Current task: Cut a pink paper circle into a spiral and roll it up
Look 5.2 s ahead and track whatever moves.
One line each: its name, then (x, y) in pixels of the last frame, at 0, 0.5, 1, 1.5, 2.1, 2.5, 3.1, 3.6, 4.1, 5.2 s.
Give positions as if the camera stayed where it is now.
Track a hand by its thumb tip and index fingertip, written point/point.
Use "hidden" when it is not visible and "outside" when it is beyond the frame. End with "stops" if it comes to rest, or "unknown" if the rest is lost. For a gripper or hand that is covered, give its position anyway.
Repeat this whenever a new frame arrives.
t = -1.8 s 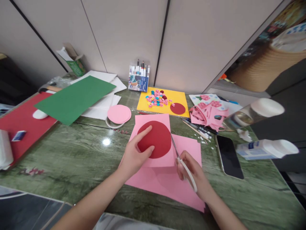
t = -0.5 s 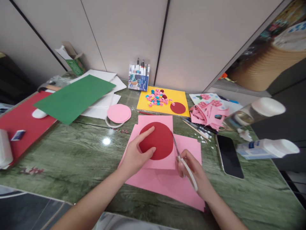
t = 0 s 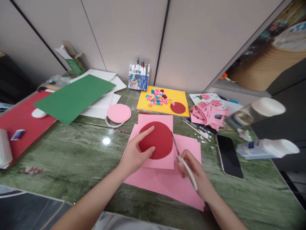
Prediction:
red circle template stacked on pink paper: (156, 141) (155, 140) (155, 141) (156, 142) (155, 142) (156, 144) (155, 144) (153, 144) (151, 145) (144, 144)
white-handled scissors: (180, 158) (180, 158) (180, 159) (180, 158) (180, 159) (181, 160) (181, 160) (180, 160) (178, 159) (172, 157)
left hand: (153, 146)/(152, 127) (152, 146)/(152, 126) (151, 147)/(153, 127) (152, 148)/(155, 128) (150, 148)/(155, 128) (151, 151)/(157, 130) (150, 150)/(156, 130) (147, 150)/(155, 130) (145, 151)/(154, 131) (136, 150)/(146, 132)
right hand: (178, 160)/(183, 166) (178, 161)/(183, 167) (179, 161)/(183, 167) (179, 161)/(183, 167) (178, 162)/(183, 168) (180, 161)/(184, 166) (179, 162)/(184, 167) (179, 163)/(184, 168) (177, 162)/(181, 167) (170, 160)/(175, 164)

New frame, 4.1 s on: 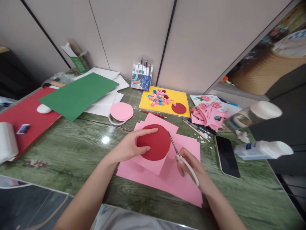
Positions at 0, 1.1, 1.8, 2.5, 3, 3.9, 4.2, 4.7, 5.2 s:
red circle template stacked on pink paper: (154, 142) (147, 141) (145, 142) (146, 145) (145, 146) (146, 149) (145, 150) (144, 151) (144, 153)
white-handled scissors: (179, 157) (173, 154) (173, 155) (172, 155) (173, 157) (172, 156) (173, 158) stops
left hand: (148, 147)/(157, 129) (140, 147)/(149, 129) (137, 147)/(149, 131) (138, 149)/(150, 133) (137, 150)/(150, 134) (136, 153)/(152, 138) (135, 154)/(151, 139) (135, 155)/(152, 141) (134, 156)/(152, 143)
right hand: (178, 158)/(181, 164) (171, 157)/(176, 161) (172, 159)/(177, 163) (171, 158)/(175, 161) (171, 160)/(177, 164) (170, 160)/(176, 163) (171, 160)/(177, 164) (171, 163)/(178, 165) (171, 163)/(177, 166)

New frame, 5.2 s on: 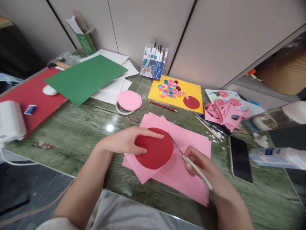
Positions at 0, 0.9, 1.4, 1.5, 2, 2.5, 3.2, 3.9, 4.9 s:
red circle template stacked on pink paper: (154, 148) (152, 152) (152, 153) (152, 154) (151, 155) (152, 157) (152, 159) (153, 161) (152, 165)
white-handled scissors: (185, 157) (185, 160) (185, 160) (184, 160) (185, 161) (184, 161) (186, 163) stops
left hand: (143, 150)/(164, 137) (142, 153)/(162, 142) (142, 154)/(162, 144) (142, 154)/(162, 145) (142, 156)/(162, 146) (143, 157)/(164, 148) (143, 159)/(164, 150) (143, 160)/(166, 153) (143, 163)/(167, 157)
right hand: (184, 162)/(188, 165) (183, 164)/(190, 168) (184, 163)/(191, 169) (183, 164)/(191, 169) (183, 167)/(192, 169) (183, 165)/(190, 169) (184, 169)/(193, 171) stops

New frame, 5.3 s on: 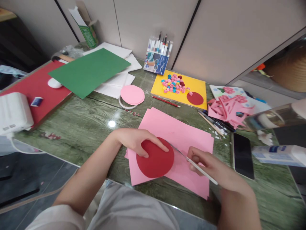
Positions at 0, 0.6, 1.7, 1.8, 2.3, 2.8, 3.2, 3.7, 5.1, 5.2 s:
red circle template stacked on pink paper: (155, 157) (155, 159) (155, 164) (155, 165) (156, 161) (166, 137) (170, 154) (169, 158) (181, 136) (183, 141)
white-handled scissors: (187, 158) (187, 159) (186, 161) (187, 162) (190, 161) (197, 134) (207, 137) stops
left hand: (146, 156)/(171, 151) (147, 157)/(170, 154) (147, 162)/(170, 159) (147, 163)/(171, 160) (148, 157)/(171, 154) (161, 143)/(172, 124) (162, 156)/(182, 143) (161, 158)/(178, 151) (175, 142)/(170, 153) (176, 144)/(169, 154)
right hand: (186, 163)/(195, 166) (185, 164)/(193, 166) (186, 166)/(194, 168) (186, 167)/(195, 169) (190, 166)/(197, 167) (197, 138)/(203, 138) (195, 144)/(195, 158) (180, 157)/(186, 170) (192, 145)/(185, 155) (196, 144)/(182, 148)

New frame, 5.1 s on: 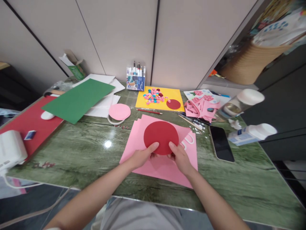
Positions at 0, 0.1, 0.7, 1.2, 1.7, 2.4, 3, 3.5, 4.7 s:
red circle template stacked on pink paper: (161, 137) (163, 141) (163, 144) (160, 141) (158, 138) (147, 128) (143, 126) (145, 127) (146, 129)
white-handled scissors: (185, 137) (185, 137) (185, 137) (185, 137) (185, 137) (178, 135) (171, 137) (167, 141) (167, 141)
left hand: (157, 143)/(156, 154) (158, 145)/(156, 155) (163, 149)/(164, 147) (160, 144)/(159, 147) (159, 142)/(156, 146) (147, 132)/(145, 138) (143, 129)/(141, 134) (146, 131)/(145, 134) (147, 133)/(146, 136)
right hand: (168, 142)/(167, 153) (170, 141)/(164, 147) (171, 142)/(161, 142) (170, 141)/(166, 151) (168, 142)/(173, 158) (179, 139)/(182, 138) (181, 143)/(175, 144) (171, 146)/(173, 150) (170, 146)/(174, 151)

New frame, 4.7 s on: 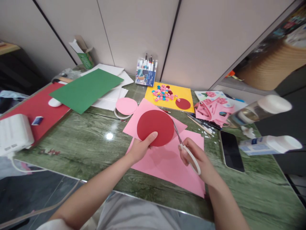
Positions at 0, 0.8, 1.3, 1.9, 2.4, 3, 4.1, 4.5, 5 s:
left hand: (157, 132)/(154, 135) (157, 134)/(153, 138) (157, 133)/(153, 137) (156, 133)/(154, 133) (156, 134)/(155, 135) (156, 135)/(155, 133) (154, 135)/(153, 134) stops

